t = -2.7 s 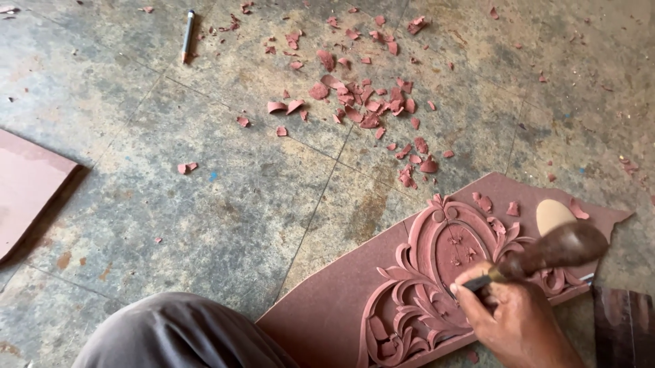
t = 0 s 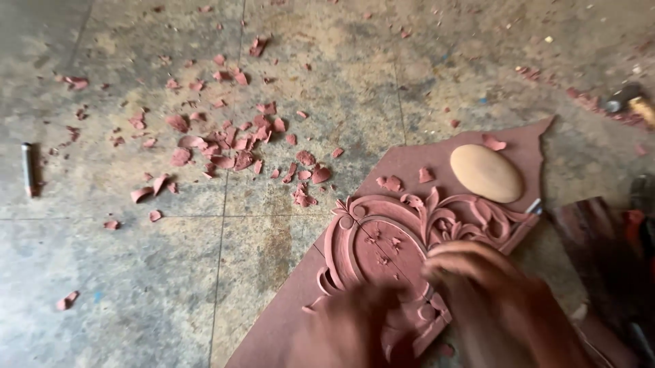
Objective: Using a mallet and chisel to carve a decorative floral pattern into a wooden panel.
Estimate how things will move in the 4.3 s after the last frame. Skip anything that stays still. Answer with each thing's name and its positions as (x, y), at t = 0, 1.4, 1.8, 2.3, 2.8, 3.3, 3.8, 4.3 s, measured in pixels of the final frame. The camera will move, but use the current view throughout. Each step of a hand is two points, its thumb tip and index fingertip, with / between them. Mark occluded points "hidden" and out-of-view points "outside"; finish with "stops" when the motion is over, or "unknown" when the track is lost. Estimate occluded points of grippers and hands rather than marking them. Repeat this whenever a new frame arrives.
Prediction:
wooden-handled chisel: (463, 305) (429, 218) (429, 218) (430, 214) (435, 221) (436, 228) (433, 235) (434, 237)
right hand: (440, 286)/(431, 269) (422, 105)/(427, 169) (431, 88)/(429, 156) (431, 91)/(426, 144) (432, 109)/(429, 155) (438, 105)/(437, 153) (439, 115)/(437, 164) (439, 117)/(439, 167)

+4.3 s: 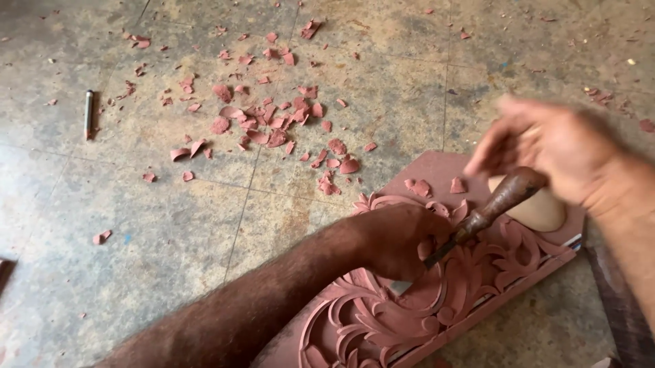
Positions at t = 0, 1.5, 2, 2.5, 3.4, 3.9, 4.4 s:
wooden-handled chisel: (465, 231) (542, 320) (534, 326) (525, 332) (450, 357) (436, 359) (439, 352)
right hand: (497, 108)/(485, 160) (566, 367)/(557, 333) unknown

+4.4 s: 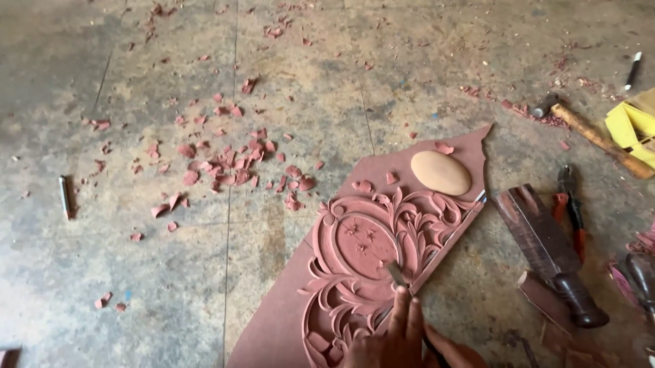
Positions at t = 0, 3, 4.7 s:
wooden-handled chisel: (418, 319) (425, 296) (429, 310)
left hand: (421, 342)/(408, 294) (418, 313)/(411, 275) (428, 327)/(419, 287)
right hand: (435, 367)/(428, 340) (456, 340)/(441, 296) (459, 347)/(445, 315)

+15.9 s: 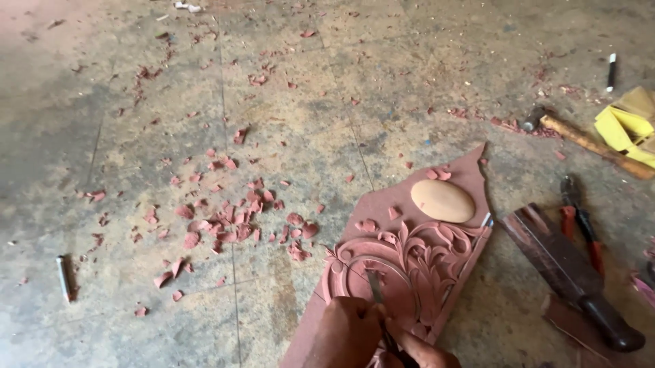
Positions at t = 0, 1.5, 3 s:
wooden-handled chisel: (384, 325) (382, 319) (407, 287)
left hand: (377, 304)/(375, 317) (369, 285)/(371, 300) (345, 293)/(356, 273)
right hand: (390, 348)/(388, 321) (381, 342)/(381, 315) (420, 323)/(413, 281)

